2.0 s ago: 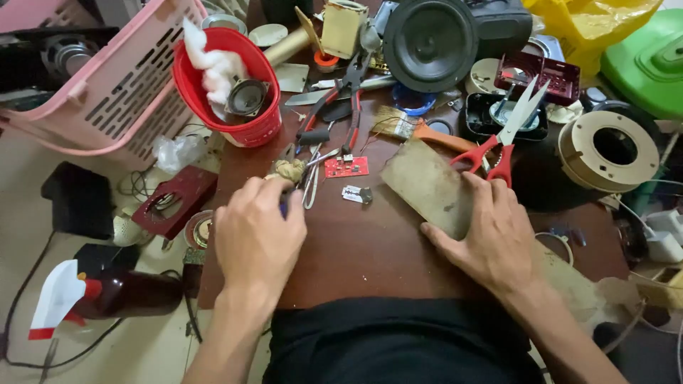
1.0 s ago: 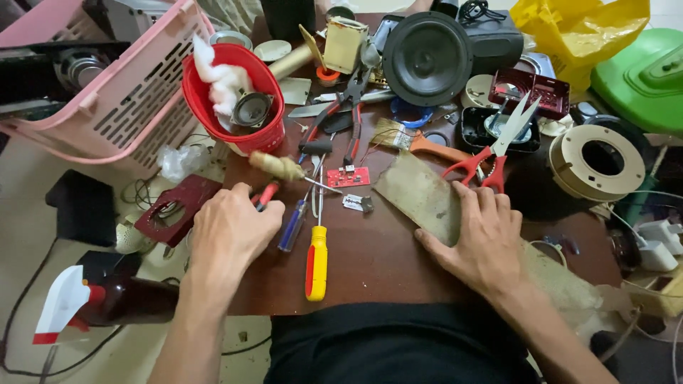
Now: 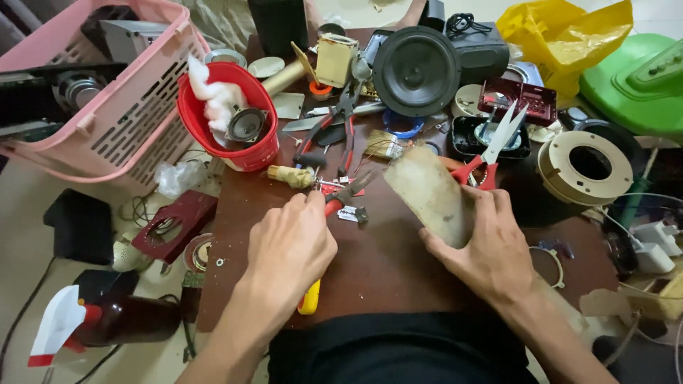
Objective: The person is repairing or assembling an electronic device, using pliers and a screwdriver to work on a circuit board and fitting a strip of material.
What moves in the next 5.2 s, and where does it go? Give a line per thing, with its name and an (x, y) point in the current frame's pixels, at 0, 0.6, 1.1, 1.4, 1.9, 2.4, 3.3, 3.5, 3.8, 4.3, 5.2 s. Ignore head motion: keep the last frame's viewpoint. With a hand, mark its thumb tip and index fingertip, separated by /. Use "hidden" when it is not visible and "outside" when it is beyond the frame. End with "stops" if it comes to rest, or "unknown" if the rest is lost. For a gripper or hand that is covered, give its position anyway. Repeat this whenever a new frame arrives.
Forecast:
long grey-beige strip of sheet material: (444, 208) (447, 214) (452, 215) (455, 213) (457, 209) (457, 217) (462, 218) (462, 218) (459, 222) (455, 227) (458, 227)
red and black combination pliers: (339, 197) (353, 197) (357, 203) (349, 191) (363, 194) (365, 200) (366, 202) (368, 204) (356, 191) (364, 199) (359, 209)
left hand: (315, 223)/(313, 219) (333, 226)/(327, 209) (327, 237)/(334, 244) (326, 230)/(331, 228) (338, 227)/(337, 216) (338, 232)/(338, 215) (338, 239)/(350, 234) (340, 241)/(346, 240) (333, 220)/(330, 208) (334, 229)/(344, 175) (327, 243)/(336, 246)
right hand: (426, 236)/(471, 186) (429, 247)/(471, 196) (438, 250)/(474, 194) (442, 247)/(479, 200) (443, 241)/(485, 196) (442, 249)/(482, 202) (452, 252)/(492, 204) (450, 252)/(490, 202) (449, 255)/(492, 205) (443, 261)/(480, 207) (453, 265)/(482, 203)

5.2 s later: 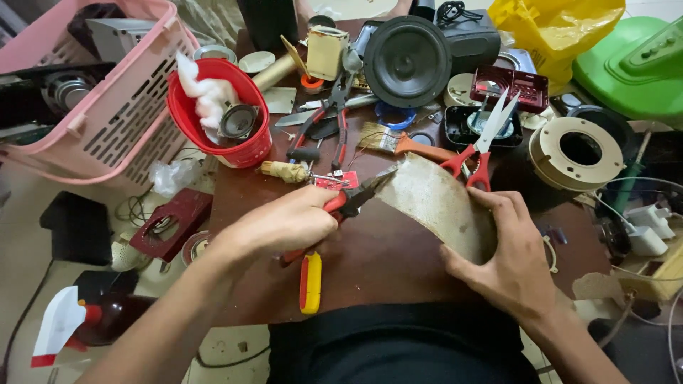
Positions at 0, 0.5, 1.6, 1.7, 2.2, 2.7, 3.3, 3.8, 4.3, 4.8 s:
red and black combination pliers: (350, 199) (354, 189) (358, 197) (356, 190) (362, 188) (362, 189) (359, 182) (362, 187) (363, 190) (355, 178)
left hand: (319, 234)/(327, 238) (326, 220)/(332, 185) (328, 232)/(335, 235) (328, 223)/(336, 223) (338, 217)/(338, 200) (337, 221)/(339, 212) (334, 212)/(336, 160) (337, 215)/(339, 163) (346, 199)/(343, 188) (327, 192)/(330, 182)
right hand: (445, 253)/(474, 190) (437, 249)/(475, 194) (448, 251)/(476, 189) (447, 251)/(478, 190) (440, 250)/(475, 194) (447, 252)/(477, 189) (439, 256)/(475, 196) (438, 253)/(475, 193) (431, 257)/(466, 194) (440, 258)/(473, 195)

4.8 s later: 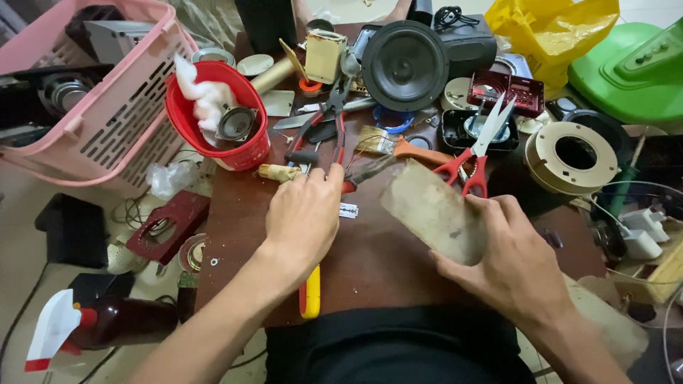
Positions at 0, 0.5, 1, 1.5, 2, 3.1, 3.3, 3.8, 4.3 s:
long grey-beige strip of sheet material: (447, 222) (439, 234) (450, 235) (464, 222) (456, 227) (456, 221) (452, 221) (451, 226) (453, 229)
red and black combination pliers: (353, 179) (357, 196) (357, 199) (338, 188) (357, 196) (354, 207) (350, 193) (356, 196) (357, 198)
left hand: (325, 193)/(328, 184) (331, 207)/(335, 179) (328, 209)/(327, 197) (308, 209)/(313, 202) (329, 210)/(332, 194) (330, 232)/(356, 231) (320, 219)/(338, 197) (326, 212)/(330, 197) (329, 211)/(332, 193)
right hand: (438, 259)/(471, 196) (432, 268)/(456, 204) (446, 265)/(457, 195) (465, 263)/(477, 187) (448, 264)/(474, 194) (459, 263)/(472, 191) (450, 264)/(466, 195) (441, 261)/(469, 194) (450, 263)/(472, 192)

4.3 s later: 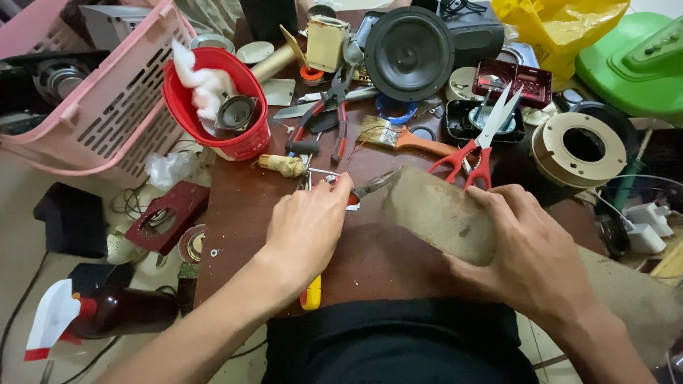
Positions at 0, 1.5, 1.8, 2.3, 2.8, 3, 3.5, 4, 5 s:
left hand: (330, 205)/(334, 187) (335, 213)/(347, 175) (334, 205)/(341, 182) (333, 207)/(336, 195) (331, 219)/(336, 214) (327, 224)/(336, 219) (343, 215)/(339, 209) (348, 219)/(361, 211) (344, 219)/(352, 214)
right hand: (454, 259)/(477, 187) (451, 260)/(470, 188) (453, 260)/(473, 188) (450, 261)/(469, 191) (457, 265)/(473, 190) (454, 262)/(470, 190) (456, 260)/(475, 187) (457, 261)/(478, 189) (448, 265)/(461, 192)

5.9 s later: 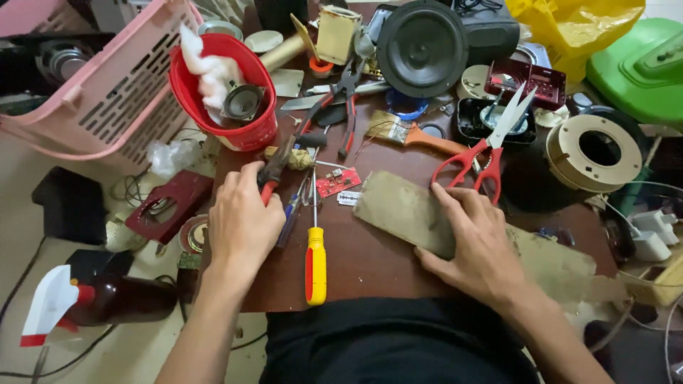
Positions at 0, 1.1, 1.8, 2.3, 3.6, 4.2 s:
double-edge razor blade: (349, 198) hidden (366, 202) (363, 200) (362, 193) (377, 195)
small red circuit board: (338, 182) (338, 182) (338, 182) (338, 182) (356, 176) (335, 187)
left hand: (269, 199)/(258, 165) (344, 206)/(345, 196) (354, 204)/(353, 199) (349, 208)/(343, 194) (351, 201)/(350, 192) (372, 198)/(367, 198)
right hand: (422, 253)/(434, 184) (403, 239)/(416, 185) (412, 235)/(433, 189) (404, 234)/(428, 191) (405, 238)/(428, 194) (398, 234)/(424, 193)

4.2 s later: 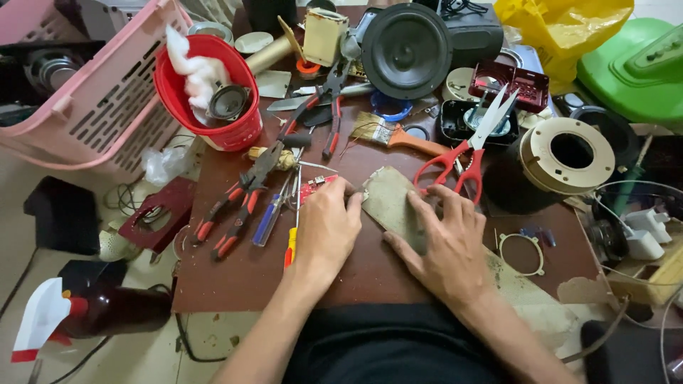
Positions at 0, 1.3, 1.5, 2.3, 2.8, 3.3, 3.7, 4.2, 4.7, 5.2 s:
long grey-beige strip of sheet material: (403, 213) (397, 209) (396, 208) (397, 207) stops
left hand: (359, 199)/(354, 198) (373, 208)/(365, 208) (368, 204)/(366, 202) (369, 197)/(365, 195) (356, 190)/(350, 189) (350, 191)/(345, 188) (351, 191)/(347, 190) stops

